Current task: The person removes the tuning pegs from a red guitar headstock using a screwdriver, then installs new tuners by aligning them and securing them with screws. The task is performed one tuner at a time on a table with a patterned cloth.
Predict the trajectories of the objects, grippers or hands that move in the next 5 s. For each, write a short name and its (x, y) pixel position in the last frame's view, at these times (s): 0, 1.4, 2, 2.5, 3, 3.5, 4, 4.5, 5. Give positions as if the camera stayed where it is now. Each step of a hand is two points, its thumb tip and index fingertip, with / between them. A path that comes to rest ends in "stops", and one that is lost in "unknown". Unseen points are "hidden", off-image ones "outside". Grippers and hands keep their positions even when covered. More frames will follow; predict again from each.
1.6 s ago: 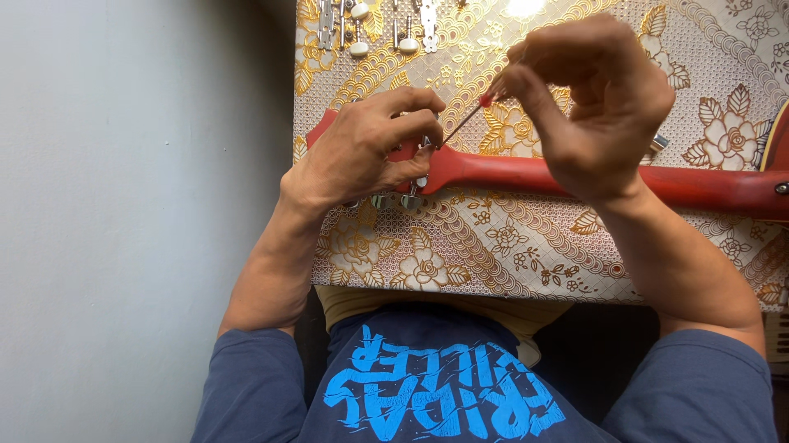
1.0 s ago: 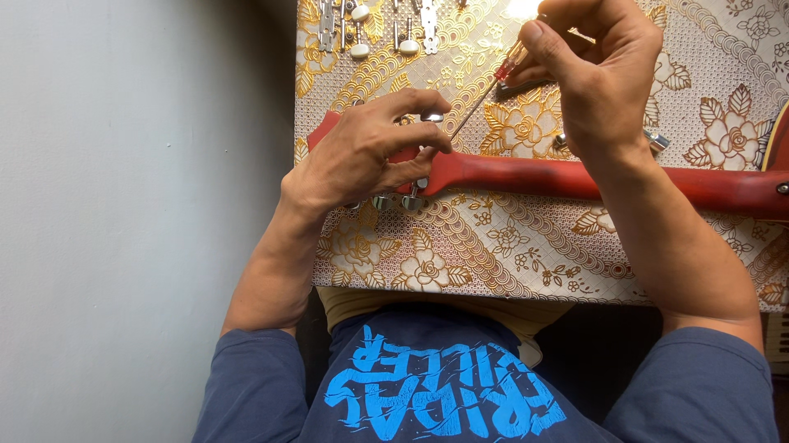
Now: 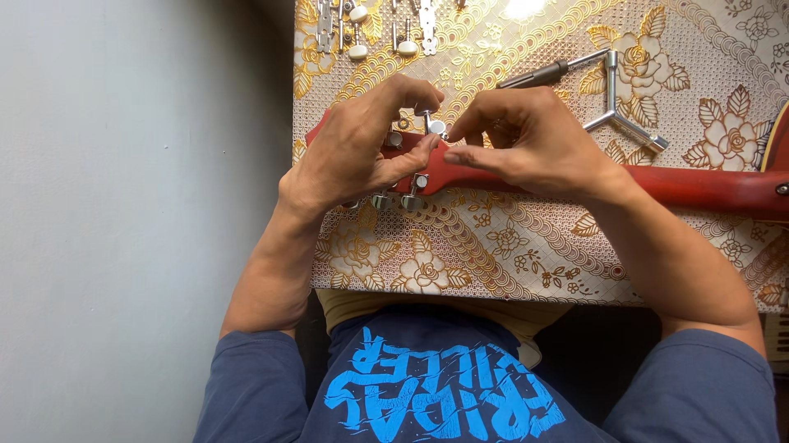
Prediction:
small screwdriver with clear and red handle: hidden hidden hidden (442, 101) (421, 128) (412, 137) (417, 129) (407, 137) (411, 142)
left hand: (430, 136)/(429, 105) (441, 149)/(437, 115) (434, 137)/(440, 113) (384, 96)/(409, 88) (379, 93)/(405, 91) (380, 117)/(398, 113) (395, 148)/(400, 138) (394, 151)/(397, 130) (396, 139)/(401, 129)

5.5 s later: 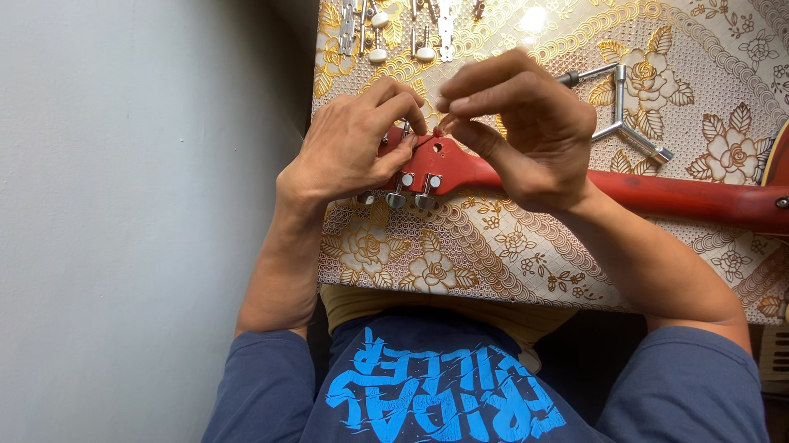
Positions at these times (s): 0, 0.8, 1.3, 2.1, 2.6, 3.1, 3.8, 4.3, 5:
right hand: (452, 127)/(459, 112) (449, 139)/(458, 125) (441, 141)/(460, 127) (441, 141)/(451, 129) (439, 140)/(460, 116) (441, 137)/(458, 119) (439, 139)/(460, 113) (440, 144)/(452, 128) (438, 147)/(456, 128)

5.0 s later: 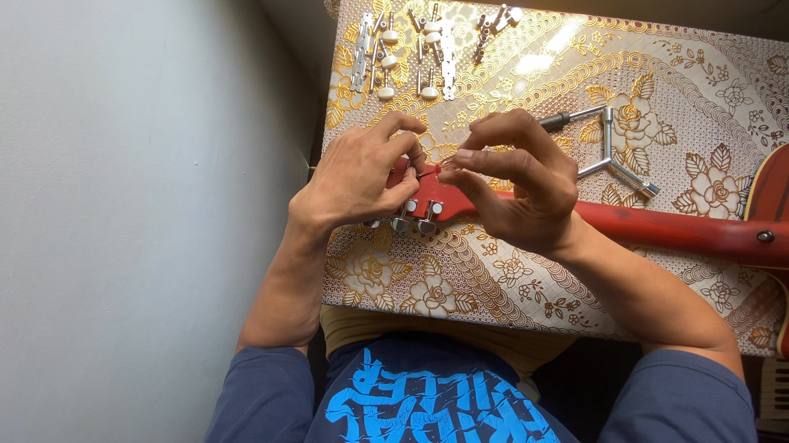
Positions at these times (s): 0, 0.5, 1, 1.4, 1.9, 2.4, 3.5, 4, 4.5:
left hand: (412, 170)/(412, 167) (417, 188)/(414, 169) (421, 180)/(415, 167) (418, 181)/(415, 168) (413, 165)/(413, 160) (415, 175)/(419, 174) (423, 179)/(422, 171) stops
right hand: (442, 177)/(459, 160) (450, 167)/(455, 157) (448, 169)/(462, 155) (454, 163)/(465, 153) (450, 168)/(459, 158) (443, 173)/(460, 156) (456, 163)/(462, 146) (444, 166)/(461, 145) (449, 164)/(463, 152)

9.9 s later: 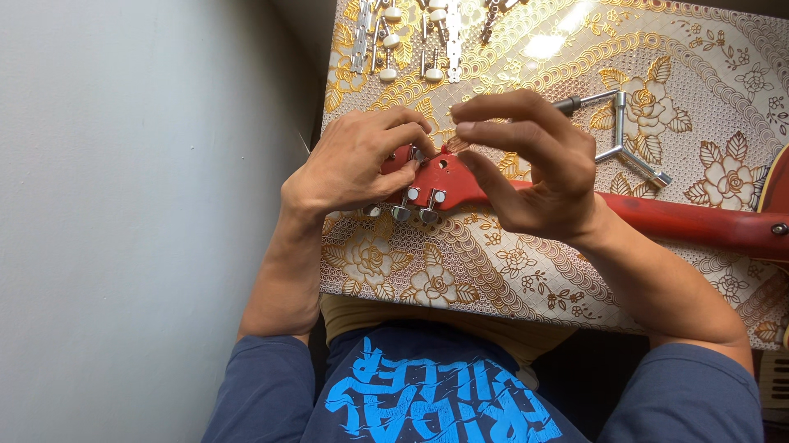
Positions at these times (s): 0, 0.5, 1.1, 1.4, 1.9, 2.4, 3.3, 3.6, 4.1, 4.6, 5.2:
small screwdriver with clear and red handle: (445, 150) (448, 149) (450, 147) (451, 147) (448, 148) (448, 147) hidden hidden (469, 164) (473, 159) (490, 149)
chrome tuning peg: (417, 153) (417, 153) (417, 153) (417, 153) (417, 153) (417, 153) (415, 152) (412, 151) (417, 139) (417, 134) (420, 133)
left hand: (412, 159)/(427, 155) (409, 161)/(427, 156) (415, 167)/(424, 161) (417, 166)/(422, 160) (414, 166)/(425, 160) (412, 154)/(427, 156) (409, 158)/(423, 141) (405, 163)/(423, 147) (419, 151)/(421, 136) (417, 144)/(417, 130) (425, 145)/(415, 126)
right hand: (466, 145)/(467, 132) (459, 144)/(472, 126) (464, 140)/(475, 127) (467, 139)/(477, 123) (467, 139)/(474, 127) (460, 151)/(457, 126) (418, 168)/(431, 168) (420, 162)/(435, 169) (424, 153)/(435, 150) (429, 147)/(434, 143) (433, 136)/(436, 133)

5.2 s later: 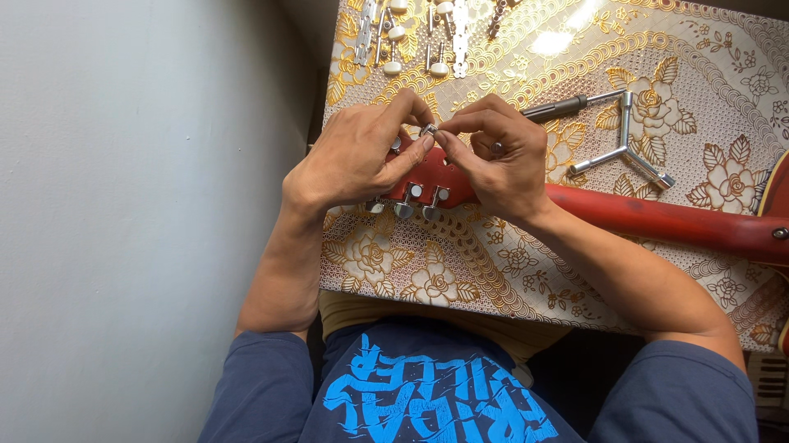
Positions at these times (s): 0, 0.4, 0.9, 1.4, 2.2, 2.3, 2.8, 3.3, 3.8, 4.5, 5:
small screwdriver with clear and red handle: (497, 148) (536, 109) outside outside (558, 13) (575, 15) (445, 119) (424, 126) (419, 128) (416, 133) (410, 140)
chrome tuning peg: (429, 129) (491, 82) (506, 1) (507, 3) (510, 9) (510, 9) (510, 9) (510, 9) (510, 9) (510, 9) hidden
left hand: (431, 142)/(421, 122) (442, 153)/(433, 113) (439, 157)/(434, 122) (438, 158)/(435, 124) (431, 149)/(432, 122) (406, 131)/(429, 108) (387, 99)/(408, 89) (391, 105)/(413, 100) (390, 107)/(411, 100) (387, 160)/(396, 149) (380, 154)/(400, 148)
right hand: (439, 132)/(442, 130) (498, 80)/(500, 86) (543, 7)/(551, 25) unknown

